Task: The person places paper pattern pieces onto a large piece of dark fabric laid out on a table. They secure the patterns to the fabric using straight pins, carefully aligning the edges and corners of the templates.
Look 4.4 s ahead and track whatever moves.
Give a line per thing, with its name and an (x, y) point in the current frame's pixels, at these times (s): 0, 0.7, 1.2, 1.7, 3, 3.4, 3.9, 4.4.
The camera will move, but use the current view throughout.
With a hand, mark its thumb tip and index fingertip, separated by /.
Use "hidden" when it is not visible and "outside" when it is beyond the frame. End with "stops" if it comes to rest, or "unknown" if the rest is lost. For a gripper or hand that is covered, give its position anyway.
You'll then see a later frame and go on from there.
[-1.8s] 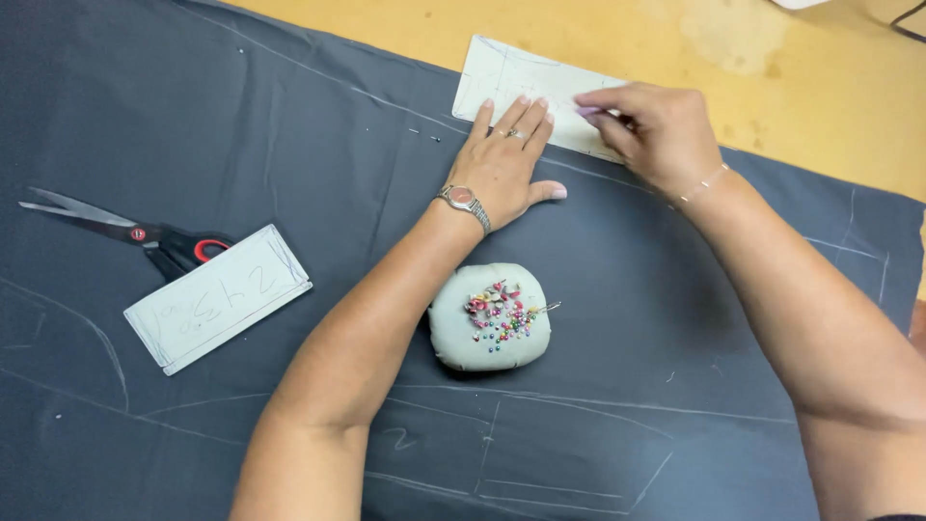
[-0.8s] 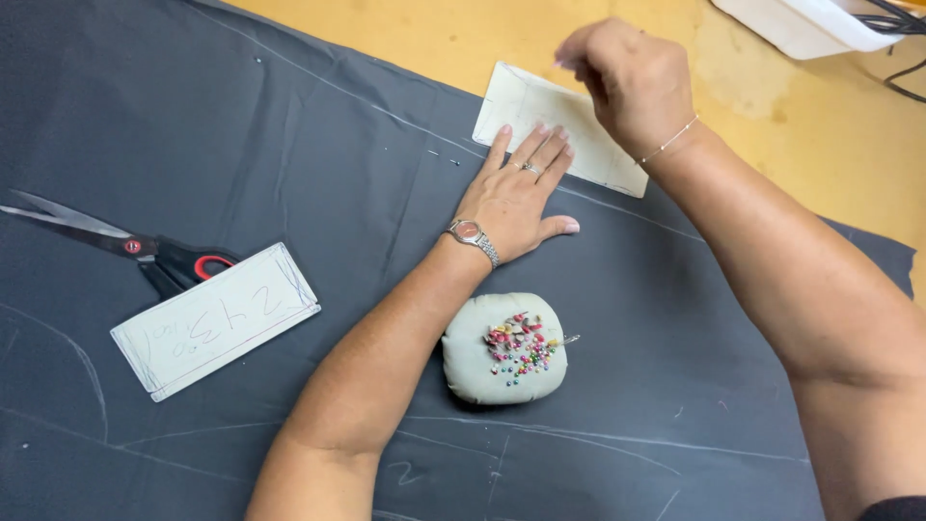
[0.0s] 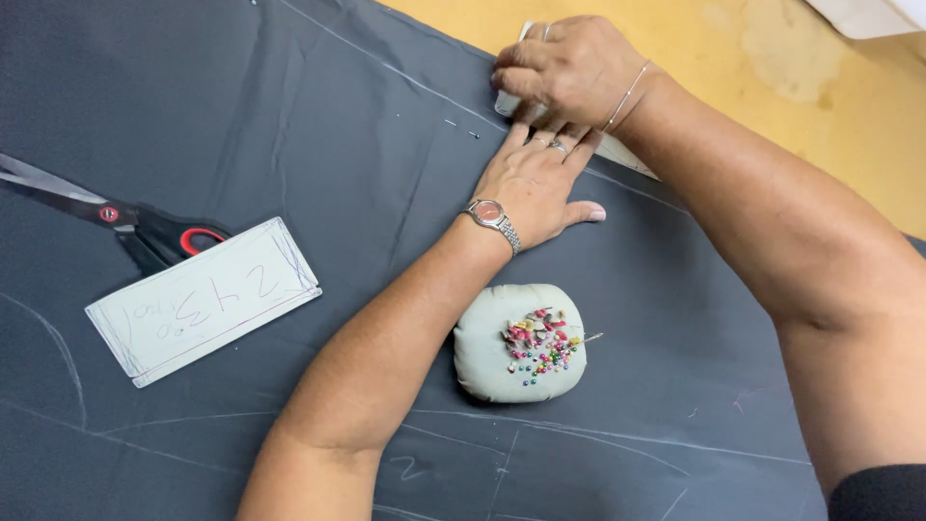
white rectangular paper pattern with faint writing: (590, 104) (603, 113) (583, 120) hidden outside stops
pink tailor's chalk: (659, 188) (697, 317) hidden hidden (647, 377) stops
left hand: (606, 211)/(599, 127) (566, 135)/(533, 22) (488, 129)/(466, 60) unknown
right hand: (512, 91)/(504, 80) (696, 309)/(688, 305) (637, 398)/(634, 383) (580, 369)/(587, 372) (551, 362)/(540, 379) (556, 364)/(530, 359) (546, 363)/(520, 354) (579, 159)/(581, 149)

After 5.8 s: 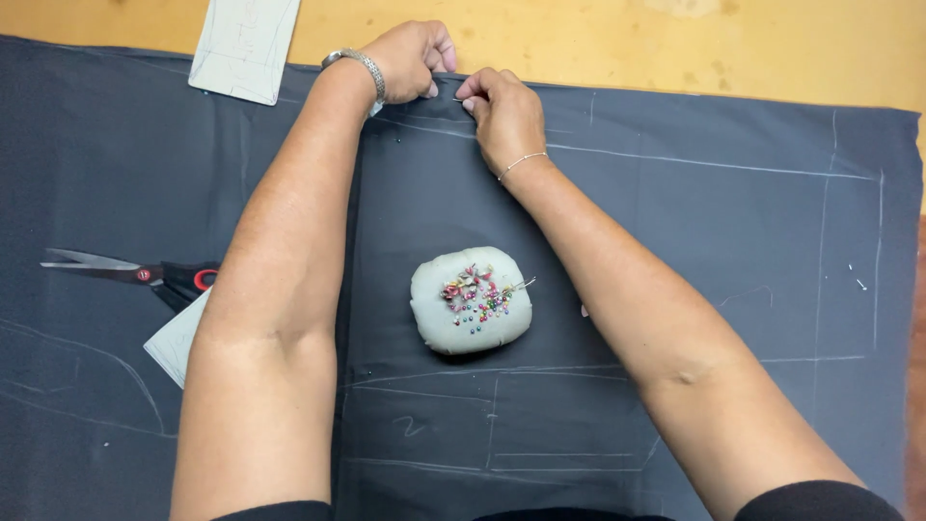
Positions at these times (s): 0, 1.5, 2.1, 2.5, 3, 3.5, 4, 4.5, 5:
straight pin: hidden hidden hidden hidden hidden (553, 213) (562, 106) (532, 130) (577, 128)
left hand: (429, 93)/(450, 71) (494, 155)/(511, 146) (496, 160)/(508, 150) (492, 162)/(505, 154) (492, 159)/(507, 150) (528, 149)/(533, 115) (472, 94)/(453, 68) (451, 88)/(424, 79) (470, 94)/(450, 83)
right hand: (474, 102)/(464, 97) (486, 270)/(488, 277) (476, 277)/(480, 281) (477, 315)/(486, 318) (480, 328)/(478, 338) (558, 211)/(554, 202) (573, 106)/(562, 107) (548, 127)/(538, 125) (587, 123)/(586, 127)

